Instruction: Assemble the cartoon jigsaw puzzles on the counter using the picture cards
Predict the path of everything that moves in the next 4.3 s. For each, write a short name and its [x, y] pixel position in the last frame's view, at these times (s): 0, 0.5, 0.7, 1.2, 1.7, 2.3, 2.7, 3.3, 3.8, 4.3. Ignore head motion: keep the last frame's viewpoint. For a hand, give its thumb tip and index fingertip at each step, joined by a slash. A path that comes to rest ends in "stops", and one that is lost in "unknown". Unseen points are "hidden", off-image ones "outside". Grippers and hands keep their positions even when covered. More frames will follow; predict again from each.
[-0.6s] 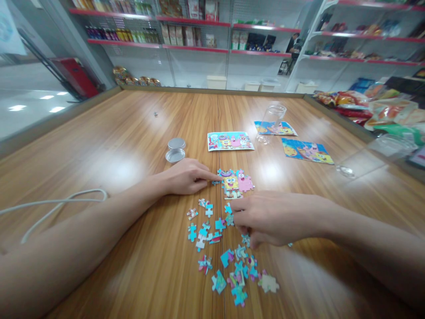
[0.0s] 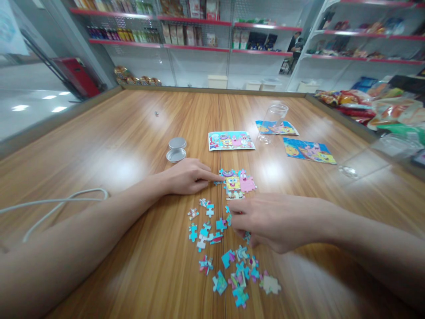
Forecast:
turquoise puzzle piece: [228, 209] [223, 169] [219, 169] [216, 176] [220, 173] [221, 174] [221, 174] hidden hidden hidden
turquoise and white puzzle piece: [210, 211] [210, 211] [210, 211] [210, 211] [210, 211] [210, 211] [210, 211] [210, 211] [220, 177] [220, 174]
left hand: [209, 180]/[227, 180] [206, 180]/[223, 181] [204, 184]/[223, 188] [204, 185]/[222, 188] [204, 179]/[221, 179] [206, 179]/[223, 178] [206, 181]/[224, 180] [205, 175]/[224, 169] [207, 176]/[217, 181] [207, 179]/[221, 184]
right hand: [253, 243]/[248, 235] [227, 168]/[224, 169] [220, 161]/[217, 164] [213, 170]/[210, 173] [217, 163]/[214, 159] [235, 189]/[228, 177] [225, 220]/[220, 211] [214, 207]/[210, 204] [220, 173]/[222, 176] [220, 168]/[221, 170]

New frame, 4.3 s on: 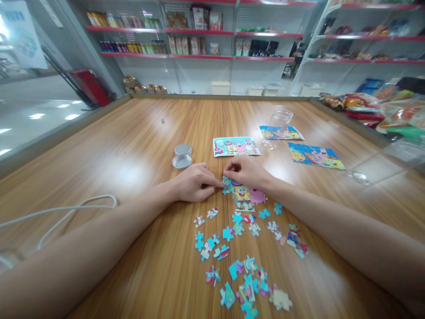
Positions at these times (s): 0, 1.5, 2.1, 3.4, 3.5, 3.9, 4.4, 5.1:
light blue puzzle piece: [237, 218] [234, 218] [233, 173] [229, 177] [229, 177] [229, 177] [230, 177] hidden
left hand: [213, 186]/[227, 190] [212, 184]/[228, 183] [212, 184]/[227, 184] [211, 184]/[226, 183] [212, 184]/[226, 183] [211, 184]/[228, 183] [218, 185]/[234, 181] [220, 191]/[237, 187]
right hand: [225, 174]/[226, 175] [244, 220]/[238, 217] [235, 170]/[229, 171] [228, 172]/[226, 169] [229, 172]/[226, 170] [232, 170]/[230, 172] [242, 191]/[239, 195] [260, 251]/[263, 259]

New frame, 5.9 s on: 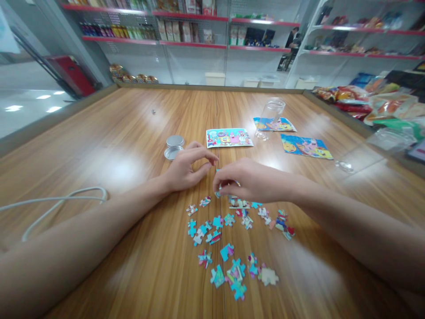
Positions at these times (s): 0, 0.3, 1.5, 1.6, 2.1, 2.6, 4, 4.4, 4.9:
pale patterned turquoise puzzle piece: [218, 193] [216, 173] [213, 186] [213, 186] [216, 190] [226, 201] [220, 207] stops
left hand: [210, 164]/[217, 163] [212, 171]/[219, 163] [213, 191]/[211, 185] [212, 192]/[210, 186] [216, 196]/[214, 189] [224, 207]/[223, 199] [223, 187]/[237, 182] stops
right hand: [223, 191]/[218, 196] [221, 170]/[215, 166] [223, 178]/[220, 169] [222, 179]/[219, 169] [224, 178]/[220, 169] [226, 177]/[219, 169] [256, 229]/[247, 227] [258, 239]/[254, 241] [241, 285]/[238, 269]

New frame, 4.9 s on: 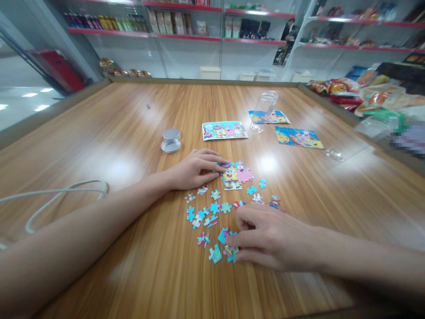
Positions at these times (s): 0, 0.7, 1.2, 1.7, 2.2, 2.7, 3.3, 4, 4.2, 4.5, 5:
bright turquoise puzzle piece: [191, 214] [191, 214] [191, 214] [191, 214] [191, 214] [198, 217] [195, 215] [197, 221] [193, 214] [191, 212] [194, 215]
red-striped turquoise puzzle piece: [211, 222] [211, 222] [211, 222] [211, 222] [211, 230] [215, 235] stops
left hand: [218, 175]/[230, 171] [201, 150]/[210, 152] [212, 169]/[222, 167] stops
right hand: [237, 261]/[234, 249] [221, 201]/[220, 197] [222, 198]/[226, 194] [211, 196]/[208, 194] [202, 212]/[198, 213] [202, 214]/[203, 210] [211, 216]/[206, 217] [201, 220]/[204, 214] [205, 222]/[205, 222] [199, 215]/[192, 207] [191, 219]/[196, 210]

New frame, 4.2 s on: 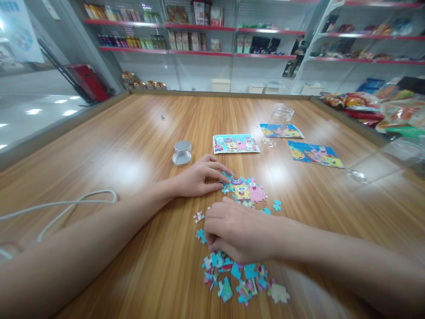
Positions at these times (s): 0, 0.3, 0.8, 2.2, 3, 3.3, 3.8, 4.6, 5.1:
bright turquoise puzzle piece: [201, 236] [199, 232] [202, 236] [211, 233] [233, 193] [233, 195] [233, 195] hidden hidden
left hand: [224, 187]/[230, 186] [224, 188]/[231, 185] [224, 187]/[231, 186] [225, 187]/[232, 186] [225, 186]/[230, 185] [225, 186]/[231, 184] [227, 197]/[231, 197] [217, 183]/[228, 189] [217, 184]/[229, 189]
right hand: [214, 246]/[214, 246] [207, 238]/[201, 226] [198, 241]/[204, 229] [224, 235]/[219, 234] [231, 190]/[229, 192] [234, 180]/[235, 181] [237, 188]/[239, 189] [235, 204]/[233, 203] [236, 216]/[243, 215]

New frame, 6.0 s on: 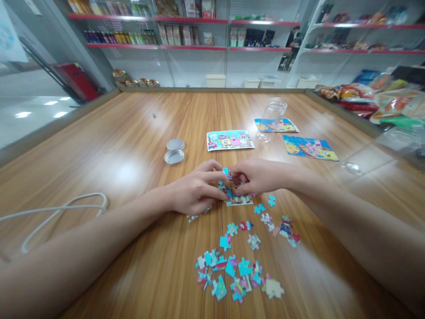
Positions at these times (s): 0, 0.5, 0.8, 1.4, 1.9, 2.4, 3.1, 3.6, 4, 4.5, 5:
small turquoise puzzle piece: [211, 258] [211, 258] [211, 258] [211, 258] [210, 257] [207, 223] stops
left hand: [213, 197]/[231, 203] [209, 171]/[223, 173] [210, 175]/[222, 178] stops
right hand: [238, 195]/[238, 189] [238, 194]/[241, 190] [239, 195]/[242, 191] [233, 235]/[229, 230] [217, 259]/[219, 253] [213, 225]/[219, 226] [220, 295]/[224, 269] outside [230, 280]/[226, 280] [225, 285]/[222, 295] [222, 294]/[216, 305]

